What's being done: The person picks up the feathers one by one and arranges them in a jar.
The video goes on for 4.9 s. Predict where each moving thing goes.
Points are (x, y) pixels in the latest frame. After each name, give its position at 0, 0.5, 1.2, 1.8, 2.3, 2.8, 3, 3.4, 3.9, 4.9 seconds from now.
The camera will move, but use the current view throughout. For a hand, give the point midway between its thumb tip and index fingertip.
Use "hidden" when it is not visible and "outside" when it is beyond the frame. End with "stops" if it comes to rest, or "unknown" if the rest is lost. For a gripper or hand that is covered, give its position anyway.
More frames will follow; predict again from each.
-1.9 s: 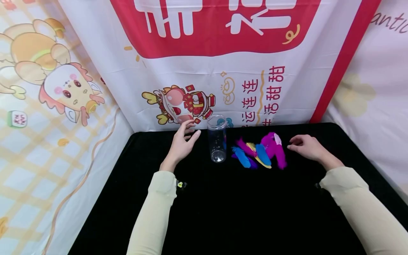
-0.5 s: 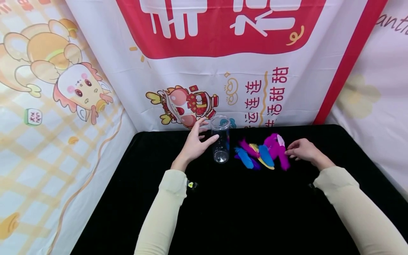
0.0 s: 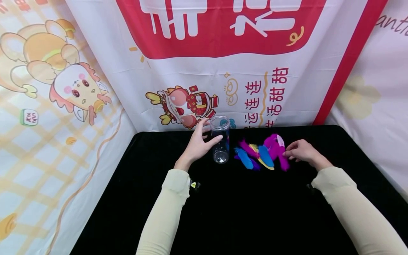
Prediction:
broad magenta feather: (283, 159) (283, 159) (283, 159) (283, 161) (283, 160) (282, 158) (282, 155) (281, 152) (281, 148) (277, 144)
left hand: (212, 126) (215, 125) (217, 124) stops
right hand: (280, 153) (280, 154) (278, 155) (278, 154) (277, 153) (278, 152) (277, 151) (278, 148) (279, 146) (275, 144)

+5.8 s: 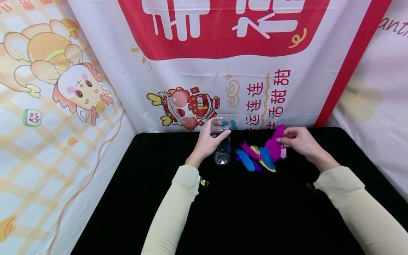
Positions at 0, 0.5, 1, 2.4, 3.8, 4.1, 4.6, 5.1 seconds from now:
broad magenta feather: (276, 141) (273, 138) (272, 137) (268, 126) (257, 115) (255, 114) (252, 111) (249, 108)
right hand: (275, 139) (271, 136) (270, 136) (265, 125) (255, 115) (253, 114) (249, 110) (246, 106)

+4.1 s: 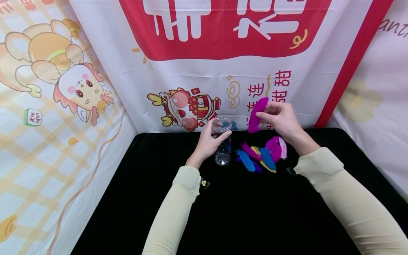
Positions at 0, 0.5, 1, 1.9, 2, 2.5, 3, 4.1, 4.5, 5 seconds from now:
broad magenta feather: (256, 115) (253, 112) (250, 109) (243, 105) (242, 105) (237, 105) (236, 107) (231, 114) (230, 116) (229, 117)
right hand: (254, 115) (250, 111) (247, 107) (240, 104) (239, 104) (234, 104) (233, 105) (228, 113) (227, 117) (225, 117)

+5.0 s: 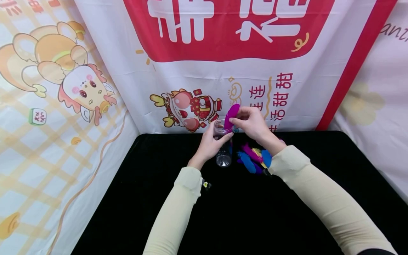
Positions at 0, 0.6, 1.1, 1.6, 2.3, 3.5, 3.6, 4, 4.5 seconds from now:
broad magenta feather: (230, 118) (228, 120) (225, 153) stops
right hand: (226, 119) (225, 121) (224, 121) (227, 121) (235, 125) (245, 134) (246, 135) (248, 138) (248, 142)

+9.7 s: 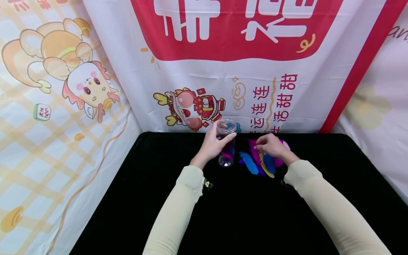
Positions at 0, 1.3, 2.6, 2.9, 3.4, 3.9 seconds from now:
narrow magenta feather: (254, 150) (255, 147) (255, 144) (255, 142) (254, 141) (255, 139)
right hand: (252, 148) (252, 144) (252, 139) (252, 138) (252, 136) (252, 133)

